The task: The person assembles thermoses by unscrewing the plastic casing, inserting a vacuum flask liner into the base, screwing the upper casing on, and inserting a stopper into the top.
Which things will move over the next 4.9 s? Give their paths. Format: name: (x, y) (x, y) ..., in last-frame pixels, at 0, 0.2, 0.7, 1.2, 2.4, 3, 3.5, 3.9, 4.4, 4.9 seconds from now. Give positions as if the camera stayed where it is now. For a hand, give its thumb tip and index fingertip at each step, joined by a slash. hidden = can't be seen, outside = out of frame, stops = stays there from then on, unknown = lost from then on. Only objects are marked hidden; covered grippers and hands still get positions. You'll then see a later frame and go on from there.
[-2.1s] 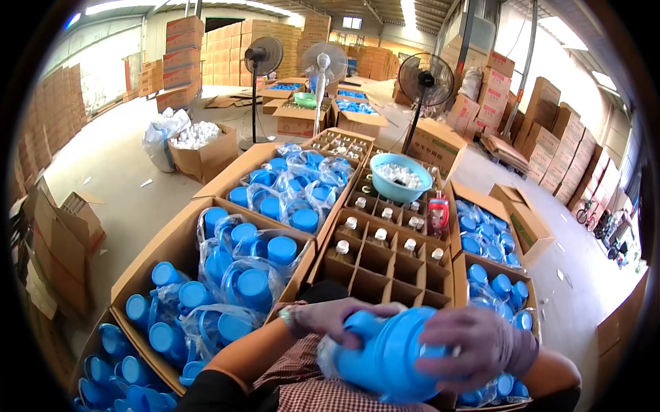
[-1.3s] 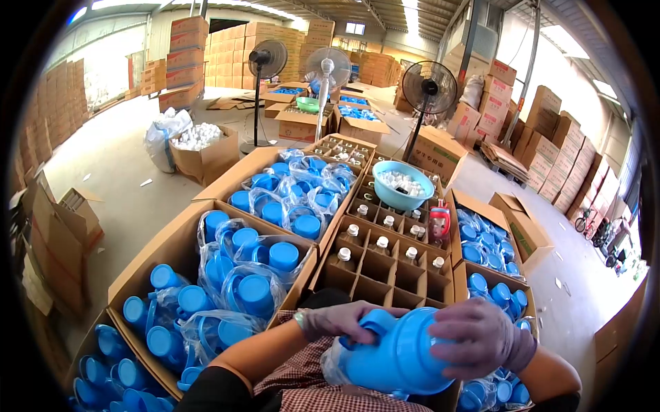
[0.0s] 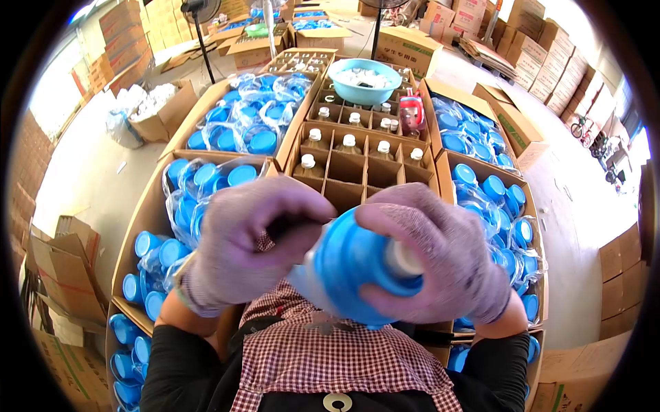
blue thermos in a clear bag: (356, 266) (356, 268) (307, 189) (333, 188) (299, 168) (353, 206) (285, 163) (283, 122) (177, 173) (157, 197)
left hand: (319, 237)/(320, 214) (288, 308)/(304, 228) (214, 214)/(242, 187) (231, 209)/(264, 187) (242, 216)/(256, 190) (282, 213)/(278, 171) (342, 196)/(352, 187) (227, 196)/(225, 174) (184, 174)/(188, 185) (190, 170)/(192, 177)
right hand: (370, 278)/(361, 211) (357, 341)/(387, 192) (422, 251)/(425, 247) (404, 253)/(412, 229) (372, 253)/(369, 237) (419, 231)/(418, 202) (406, 230)/(371, 215) (366, 161)/(355, 150) (164, 146)/(159, 122) (124, 175)/(111, 196)

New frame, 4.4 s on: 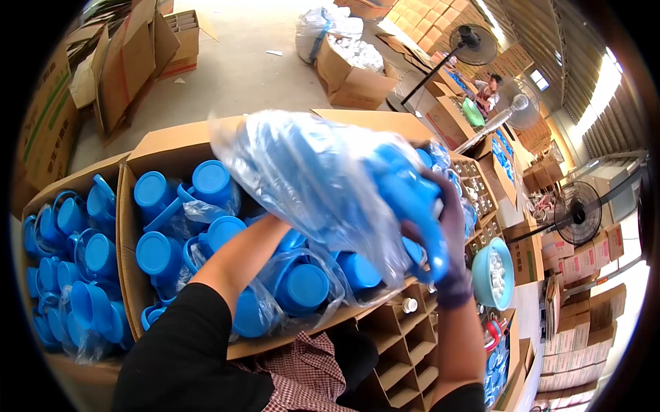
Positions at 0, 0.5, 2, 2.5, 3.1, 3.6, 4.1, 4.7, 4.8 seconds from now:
blue thermos in a clear bag: (335, 191) (284, 175) (267, 220) stops
blue thermos base in a clear bag: (308, 179) (308, 179) (308, 179) (308, 179) (325, 179) hidden outside outside outside
blue thermos upper casing: hidden hidden (328, 169) (328, 169) (318, 149) hidden outside (455, 379) (444, 376)
blue cup lid: hidden hidden (311, 126) (263, 171) stops
left hand: (329, 183)/(317, 188) (342, 196)/(331, 194) (313, 141)/(308, 99) (315, 139)/(328, 117) (305, 91)/(310, 85) unknown
right hand: (399, 221)/(423, 173) (307, 151)/(253, 136) (351, 338)/(353, 323) (347, 339)/(347, 324) (356, 358)/(358, 346) outside outside (403, 398)/(398, 389) (380, 405)/(378, 393)

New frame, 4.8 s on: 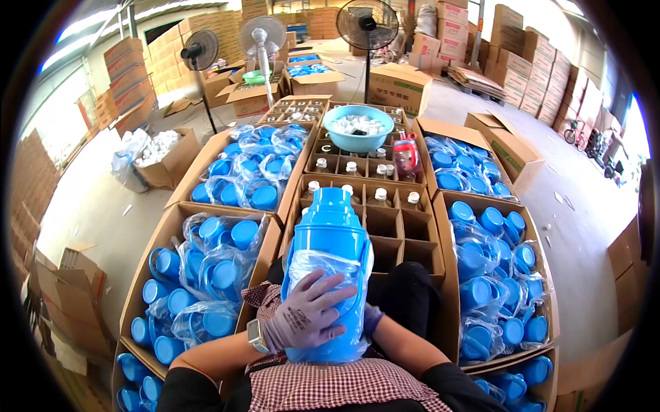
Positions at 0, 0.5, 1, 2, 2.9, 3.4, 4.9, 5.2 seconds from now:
blue thermos base in a clear bag: (328, 299) (357, 306) (353, 276) (348, 266) stops
blue thermos upper casing: (331, 214) (362, 237) (352, 227) (350, 231) (293, 225) (302, 175) (326, 185) (349, 227)
silver flask liner with white stopper: (411, 204) (411, 204) (411, 204) (411, 204) (411, 203) (424, 130) (345, 225) (346, 217)
left hand: (341, 331)/(325, 318) (380, 336)/(379, 320) (319, 215)/(341, 227) (268, 193)/(280, 189) (279, 201)/(298, 201) (298, 146)/(333, 142) (295, 164)/(323, 163) (338, 187)/(361, 198)
right hand: (337, 280)/(327, 276) (366, 236)/(378, 211) (359, 238)/(361, 212) (420, 211)/(403, 202) (405, 203)/(413, 190) (445, 91)/(454, 76) (341, 202)/(345, 207) (383, 204)/(380, 204)

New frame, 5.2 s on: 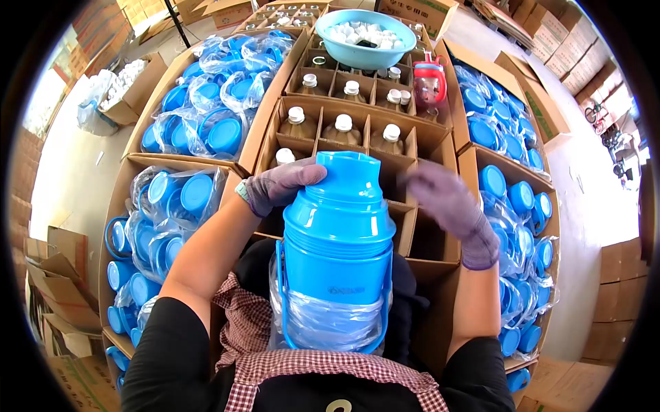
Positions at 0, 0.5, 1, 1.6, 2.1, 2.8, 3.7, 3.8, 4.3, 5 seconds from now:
blue thermos base in a clear bag: (334, 299) (334, 299) (334, 299) (333, 306) (329, 343) outside outside (320, 411) (333, 397) outside
blue thermos upper casing: (341, 201) (336, 207) (333, 210) (340, 208) (337, 247) outside outside (442, 310) (435, 295) (401, 373)
silver flask liner with white stopper: (336, 211) (338, 191) (340, 165) (349, 167) (343, 251) hidden hidden hidden hidden outside
left hand: (321, 162)/(367, 170) (315, 191)/(346, 174) (307, 194)/(343, 180) (304, 218)/(327, 196) (339, 241)/(367, 231) outside/(297, 370) outside/(307, 381) outside/(330, 360) (339, 405)/(314, 330) outside/(298, 373)
right hand: (406, 187)/(400, 180) (354, 184)/(358, 136) (325, 242)/(345, 151) (356, 247)/(387, 199) (332, 348)/(257, 272) unknown

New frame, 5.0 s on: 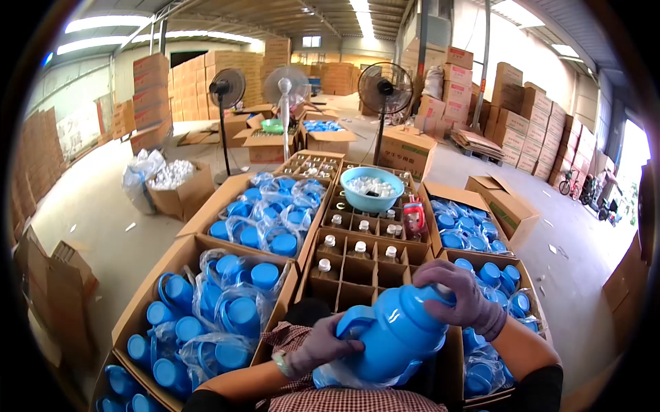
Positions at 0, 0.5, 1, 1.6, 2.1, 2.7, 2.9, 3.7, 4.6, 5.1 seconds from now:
blue thermos base in a clear bag: (371, 350) (354, 315) (364, 318) (386, 306) (366, 307) (366, 325) (361, 322) (370, 351) (374, 346) (288, 346)
blue thermos upper casing: (416, 312) (259, 251) (270, 273) (293, 256) (291, 265) (295, 277) (280, 269) (319, 344) (311, 337) (305, 332)
silver flask liner with white stopper: (443, 291) hidden hidden hidden (263, 241) (267, 254) (248, 242) (293, 336) hidden hidden
left hand: (366, 347)/(366, 315) (236, 293)/(270, 277) (259, 315)/(291, 299) (281, 299)/(310, 284) (273, 303)/(301, 287) (270, 310)/(297, 294) (257, 308)/(284, 292) (265, 331)/(278, 313) (484, 356)/(509, 307) (315, 359)/(317, 331)
right hand: (425, 308)/(419, 285) (405, 342)/(416, 328) (412, 339)/(412, 323) (402, 331)/(402, 320) (390, 326)/(390, 315) (382, 334)/(383, 324) (384, 339)/(385, 328) (413, 340)/(415, 328) (432, 352)/(448, 313) (270, 363)/(245, 348)

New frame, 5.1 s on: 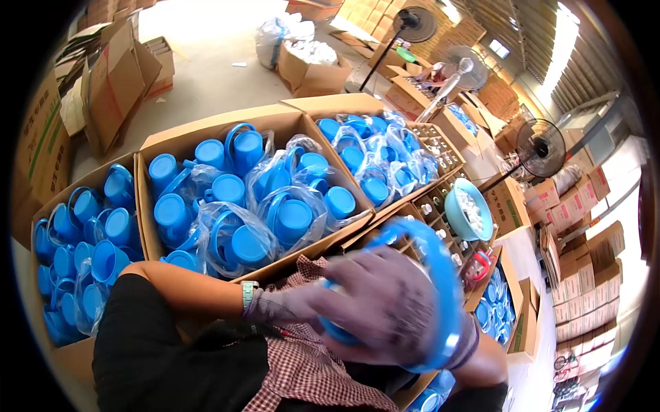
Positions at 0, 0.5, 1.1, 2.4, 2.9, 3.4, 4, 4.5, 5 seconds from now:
blue thermos base in a clear bag: (351, 319) (295, 122) (289, 150) stops
blue thermos upper casing: (366, 309) (282, 101) (301, 131) (302, 143) (302, 143) (302, 143) hidden hidden hidden
silver flask liner with white stopper: hidden (271, 92) (309, 117) (307, 139) hidden hidden hidden hidden hidden
blue cup lid: (273, 179) (273, 179) (273, 179) (281, 179) (298, 131) (303, 150) stops
blue thermos shell in a clear bag: (265, 193) (265, 193) (265, 193) (265, 193) (265, 193) (265, 193) (371, 157) (433, 322) (391, 329)
left hand: (342, 333)/(367, 310) (281, 138)/(285, 122) (282, 160)/(281, 156) (264, 191)/(288, 167) (298, 140)/(293, 114) (264, 148)/(249, 142) (371, 118)/(373, 108) (520, 235)/(537, 221) (353, 352)/(361, 354)
right hand: (329, 333)/(320, 301) (413, 201)/(412, 171) (394, 257)/(396, 237) (395, 286)/(395, 275) (392, 286)/(392, 277) (387, 282)/(386, 273) (399, 291)/(400, 282) (468, 363)/(465, 315) (423, 383)/(427, 378)

